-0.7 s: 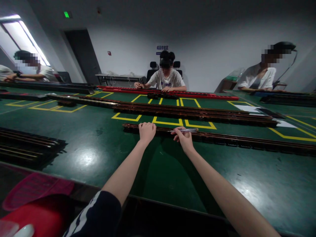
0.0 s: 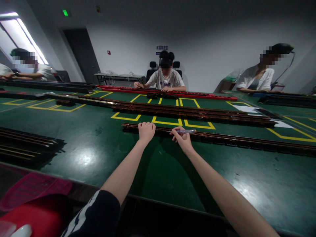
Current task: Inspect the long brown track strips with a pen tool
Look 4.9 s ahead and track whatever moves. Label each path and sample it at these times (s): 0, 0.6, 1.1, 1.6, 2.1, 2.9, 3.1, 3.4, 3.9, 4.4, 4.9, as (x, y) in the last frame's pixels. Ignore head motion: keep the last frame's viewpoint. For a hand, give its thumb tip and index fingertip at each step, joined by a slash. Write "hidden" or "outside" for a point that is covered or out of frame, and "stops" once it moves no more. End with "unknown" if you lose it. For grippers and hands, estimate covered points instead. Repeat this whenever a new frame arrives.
translucent purple pen tool: (184, 132) (186, 131) (186, 130) (186, 130) (184, 131) (189, 130) (188, 131) (190, 130) (191, 130) (186, 130) (186, 131)
left hand: (154, 124)/(154, 129) (154, 124)/(155, 129) (155, 124)/(156, 128) (161, 126)/(161, 128) (156, 124)/(156, 131) (163, 127)/(163, 130) (164, 128)/(164, 129) (164, 127)/(164, 130) (164, 127)/(164, 130) (159, 125)/(160, 130) (158, 125)/(159, 127)
right hand: (171, 130)/(172, 131) (173, 128)/(174, 131) (174, 127)/(174, 131) (174, 127)/(174, 131) (171, 128)/(172, 132) (177, 128)/(177, 132) (177, 128)/(177, 132) (178, 128)/(178, 132) (179, 127)/(179, 132) (175, 128)/(175, 132) (175, 128)/(175, 132)

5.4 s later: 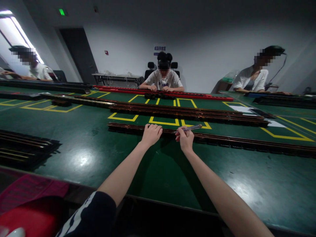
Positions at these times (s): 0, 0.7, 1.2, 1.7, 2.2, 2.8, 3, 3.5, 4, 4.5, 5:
long brown track strip bundle: (210, 140) (210, 139) (209, 140) (205, 140) stops
translucent purple pen tool: (190, 129) (190, 128) (188, 129) (182, 131) (184, 130) (186, 130) (190, 129) stops
left hand: (162, 128)/(163, 129) (162, 128)/(162, 130) (160, 126)/(160, 130) (154, 124)/(154, 129) (160, 127)/(161, 131) (157, 125)/(157, 131) stops
right hand: (178, 125)/(177, 131) (179, 126)/(179, 131) (176, 127)/(176, 132) (170, 130)/(170, 133) (172, 128)/(173, 133) (174, 128)/(174, 132) (178, 126)/(177, 131) stops

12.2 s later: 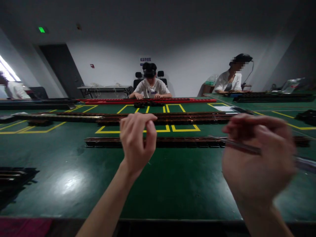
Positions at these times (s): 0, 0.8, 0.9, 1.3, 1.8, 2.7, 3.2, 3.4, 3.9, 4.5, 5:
long brown track strip bundle: (193, 142) (194, 143) (194, 143) (193, 143) (192, 143) (191, 143) (188, 143) (186, 143) (186, 143) (180, 143) (179, 142)
translucent purple pen tool: (264, 153) (184, 139) (186, 139) (187, 139) (185, 135) (189, 134) (185, 137) (184, 137) (185, 137) (183, 137) (186, 135)
left hand: (154, 123)/(159, 124) (165, 142)/(164, 137) (165, 143)/(165, 137) (165, 142)/(164, 137) (165, 142)/(165, 137) (165, 141)/(166, 137) (162, 141)/(165, 137) (161, 142)/(164, 137) (160, 141)/(164, 136) (154, 142)/(160, 136) (164, 142)/(163, 136)
right hand: (240, 129)/(236, 127) (174, 132)/(174, 141) (173, 134)/(174, 141) (173, 138)/(174, 139) (173, 136)/(175, 140) (177, 133)/(179, 139) (172, 136)/(174, 139) (171, 137)/(174, 140) (172, 136)/(175, 140) stops

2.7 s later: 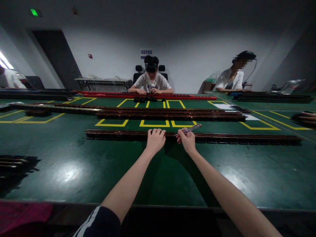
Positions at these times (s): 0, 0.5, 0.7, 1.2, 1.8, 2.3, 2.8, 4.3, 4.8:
long brown track strip bundle: (190, 138) (187, 138) (185, 138) (185, 138) (180, 137) (178, 137) (177, 137) (169, 137) (168, 137)
left hand: (165, 136)/(166, 132) (162, 136)/(165, 132) (161, 136)/(164, 132) (160, 135)/(164, 131) (154, 136)/(160, 130) (164, 136)/(163, 131) (163, 135)/(163, 132) (157, 134)/(161, 130) (163, 135)/(162, 131)
right hand: (177, 128)/(179, 134) (172, 131)/(174, 134) (171, 131)/(173, 135) (172, 131)/(175, 134) stops

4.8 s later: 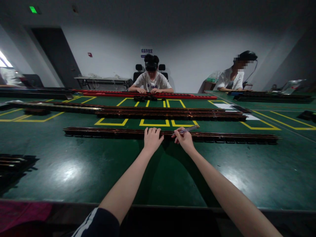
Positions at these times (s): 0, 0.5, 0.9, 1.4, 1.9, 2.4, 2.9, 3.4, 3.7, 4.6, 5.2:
long brown track strip bundle: (168, 136) (168, 136) (168, 136) (167, 136) (167, 136) (165, 136) (161, 135) (159, 135) stops
left hand: (163, 134)/(162, 130) (163, 134)/(162, 131) (162, 134)/(162, 130) (162, 134)/(162, 131) (161, 134)/(163, 130) (159, 134)/(162, 130) (156, 135)/(159, 131) (155, 135)/(161, 130) (162, 135)/(164, 129) stops

